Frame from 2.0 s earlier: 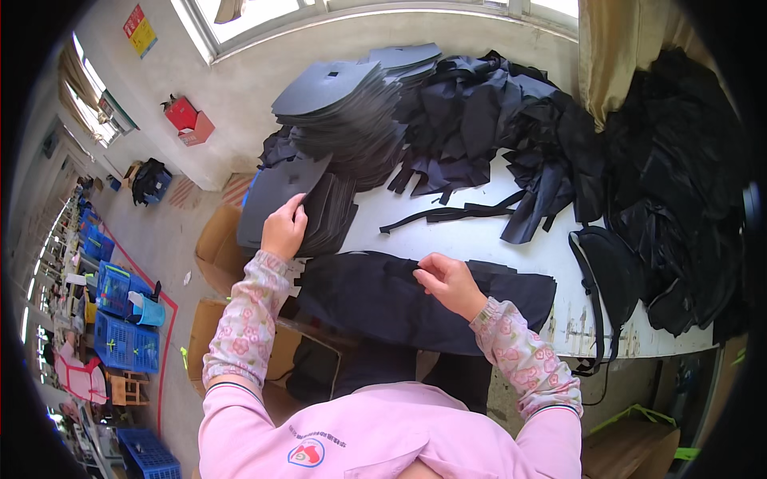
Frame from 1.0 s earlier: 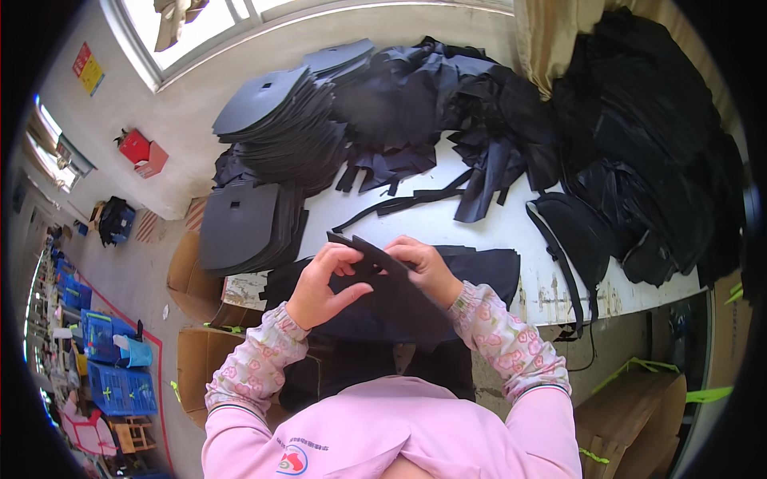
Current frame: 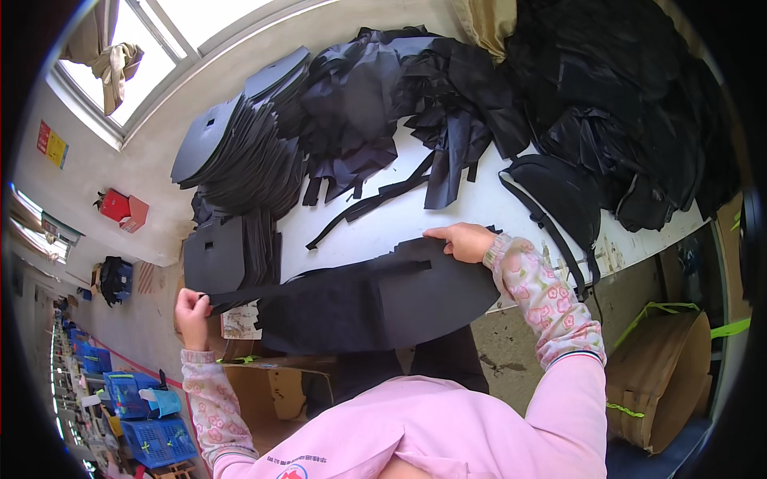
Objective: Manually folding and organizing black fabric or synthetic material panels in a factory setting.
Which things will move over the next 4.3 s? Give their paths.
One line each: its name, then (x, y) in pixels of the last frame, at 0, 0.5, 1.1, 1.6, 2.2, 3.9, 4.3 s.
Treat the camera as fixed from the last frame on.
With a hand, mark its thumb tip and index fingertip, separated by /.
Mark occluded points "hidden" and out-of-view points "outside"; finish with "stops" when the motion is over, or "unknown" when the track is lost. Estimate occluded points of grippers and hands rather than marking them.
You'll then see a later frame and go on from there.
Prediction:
gray foam panel with slot: (434, 291) (421, 297) (419, 299) (443, 281) (419, 315) stops
black fabric panel with strap: (448, 168) (448, 168) (448, 168) (448, 168) (393, 192) (406, 312) (376, 351)
left hand: (205, 296)/(201, 294) (404, 276)/(409, 259) (408, 280)/(422, 262) (416, 323)/(431, 282) (372, 232)/(362, 187) (273, 303)/(269, 293) (280, 337)/(272, 327)
right hand: (447, 252)/(426, 236) (437, 273)/(412, 236) (440, 268)/(419, 244) (440, 221)/(442, 196) (333, 288)/(311, 277) (640, 229)/(644, 221) (510, 284)/(511, 280)

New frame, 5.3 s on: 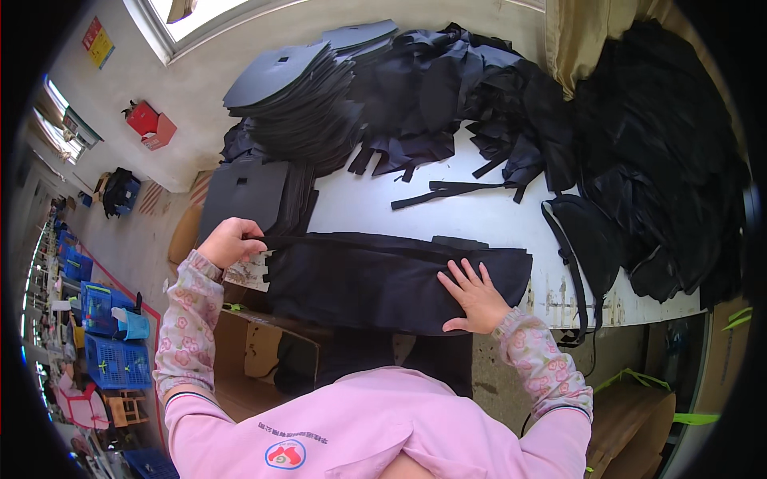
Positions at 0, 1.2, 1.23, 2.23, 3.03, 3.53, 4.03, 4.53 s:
gray foam panel with slot: (244, 196) (363, 238) (365, 239) (420, 290) (444, 295) (453, 284) (458, 295) (458, 295)
black fabric panel with strap: (395, 287) (388, 295) (389, 295) (333, 287) (363, 283) stops
black fabric panel with strap: hidden hidden hidden hidden hidden (534, 160) (523, 161) (473, 168)
left hand: (265, 246)/(262, 246) (316, 277)/(330, 244) (325, 285)/(343, 252) (322, 233)/(318, 232) (435, 275)/(453, 256) (449, 250)/(463, 210) (431, 326)/(452, 292) (426, 193)/(419, 174)
right hand: (445, 328)/(442, 275) (398, 235)/(398, 231) (399, 234)/(399, 230) (451, 254)/(438, 238) (463, 275)/(454, 237) (469, 263)/(469, 226) (507, 185)/(509, 181) (406, 233)/(398, 222)

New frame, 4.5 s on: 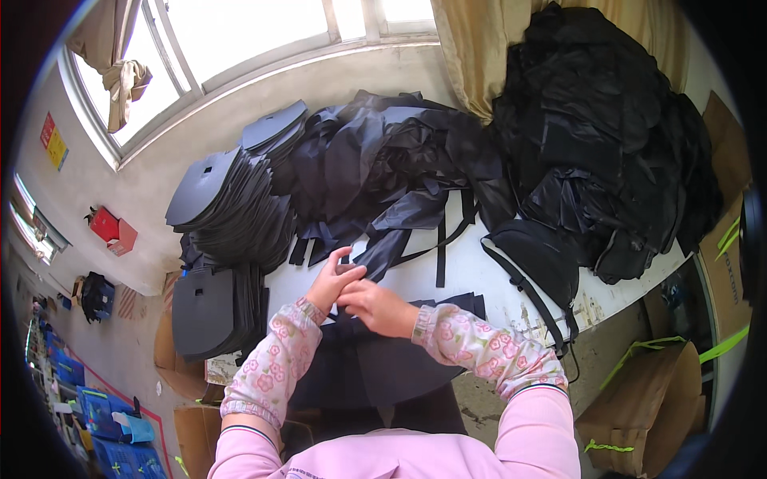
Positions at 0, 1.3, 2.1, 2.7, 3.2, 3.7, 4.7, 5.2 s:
gray foam panel with slot: (201, 310) (201, 310) (201, 310) (201, 310) (201, 310) (201, 310) (327, 342) (335, 381)
black fabric panel with strap: (389, 239) (345, 266) (423, 340) (356, 370) (355, 361) (327, 371) (366, 377) (405, 371)
left hand: (361, 270)/(353, 251) (348, 297)/(330, 230) (324, 297)/(319, 285) (264, 371)/(253, 361) (276, 358)/(268, 344) (264, 366)/(262, 361) (301, 394)/(316, 367) (332, 355)/(329, 345)
right hand: (349, 313)/(339, 306) (327, 212)/(327, 204) (553, 387)/(532, 363) (476, 320)/(477, 319) (404, 377)/(392, 342) (363, 362)/(341, 322) (350, 323)/(352, 319) (348, 356)/(336, 353)

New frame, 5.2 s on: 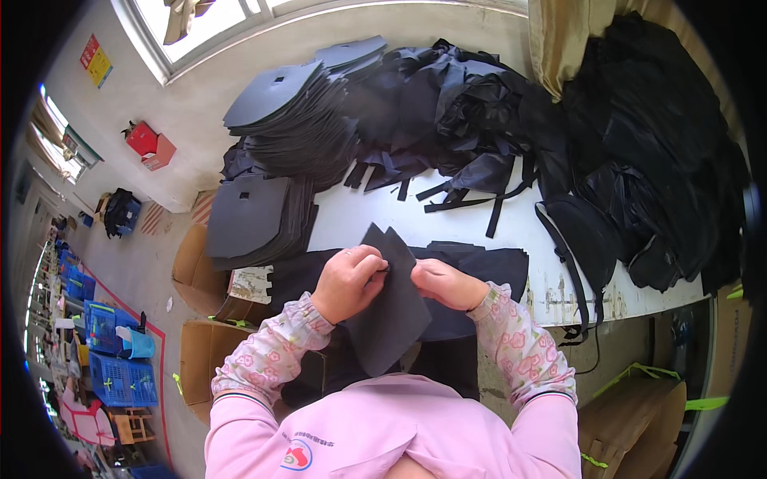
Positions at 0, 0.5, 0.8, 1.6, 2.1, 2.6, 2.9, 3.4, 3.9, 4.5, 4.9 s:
gray foam panel with slot: (389, 299) (457, 289) (449, 293) (445, 294) (470, 289) (451, 297) stops
black fabric panel with strap: (455, 305) (357, 290) (359, 290) (359, 290) (359, 290) (359, 290) (359, 290) (359, 290) (359, 290) (359, 290) hidden
black fabric panel with strap: (484, 174) (484, 174) (484, 174) (484, 174) (484, 174) (452, 188) (403, 204) (423, 208) (421, 258) (409, 324) (411, 291)
left hand: (381, 277)/(383, 265) (215, 242)/(212, 243) (375, 256)/(374, 230) (426, 275)/(448, 248) (427, 338)/(451, 304) (393, 196)/(393, 184) (371, 165)/(361, 177) (411, 211)/(400, 180) (343, 209)/(350, 198) (289, 294)/(284, 287) (322, 262)/(312, 254)
right hand: (403, 279)/(387, 275) (470, 262)/(461, 240) (461, 271)/(452, 240) (457, 273)/(450, 237) (465, 222)/(465, 215) (411, 226)/(406, 198) (434, 189)/(435, 161) (442, 153)/(442, 144) (520, 362)/(506, 361) (547, 294)/(544, 290) (522, 263)/(524, 256)

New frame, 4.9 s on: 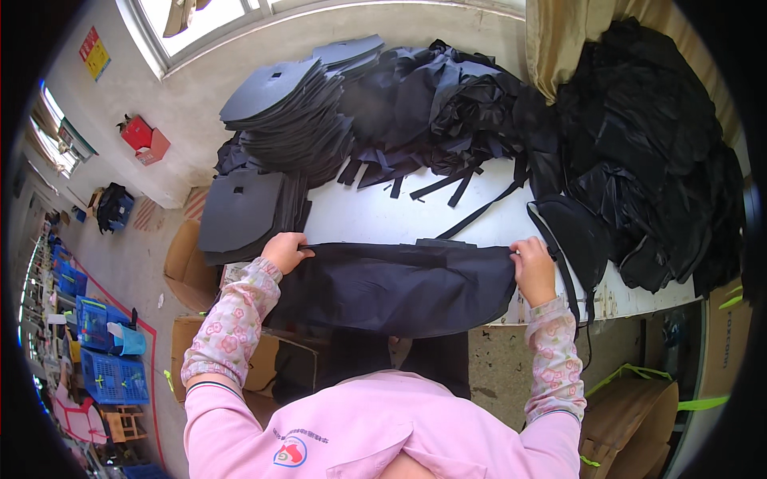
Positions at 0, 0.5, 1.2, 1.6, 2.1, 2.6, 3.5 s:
gray foam panel with slot: (240, 210) (240, 210) (238, 212) (362, 229) (374, 292) (403, 290) (431, 293)
black fabric panel with strap: (401, 287) (379, 289) (366, 292) (395, 298) (451, 285) (315, 286) (346, 298)
left hand: (314, 258)/(303, 250) (259, 256)/(258, 248) (255, 247)/(243, 221) (313, 283)/(333, 252) (368, 273)/(366, 241) (310, 228)/(308, 226) (426, 271)/(443, 252)
right hand: (512, 260)/(513, 253) (432, 326)/(425, 279) (373, 259)/(373, 260) (376, 237)/(377, 234) (379, 263)/(371, 257) (428, 253)/(417, 239) (452, 270)/(442, 236)

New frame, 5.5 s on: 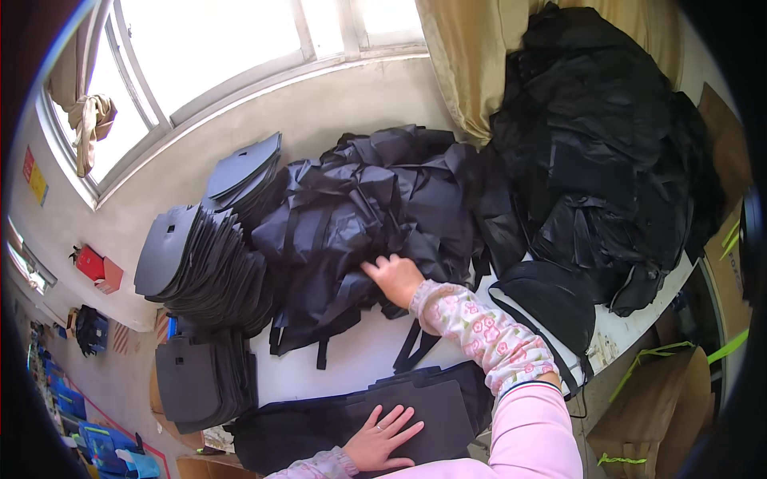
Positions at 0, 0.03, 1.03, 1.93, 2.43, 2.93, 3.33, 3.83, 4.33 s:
black fabric panel with strap: (342, 269) (337, 267) (339, 293) (346, 413) (280, 447) (279, 464) outside outside (386, 426)
left hand: (416, 466)/(424, 426) (416, 465)/(424, 425) (329, 370)/(337, 346) (321, 474)/(331, 462) outside/(269, 425) (272, 428)/(261, 414) (233, 455)/(228, 450) (240, 463)/(232, 455) (309, 409)/(308, 399)
right hand: (381, 273)/(368, 260) (380, 282)/(369, 267) (365, 401)/(348, 391) (332, 295)/(330, 327) (275, 409)/(268, 397) unknown

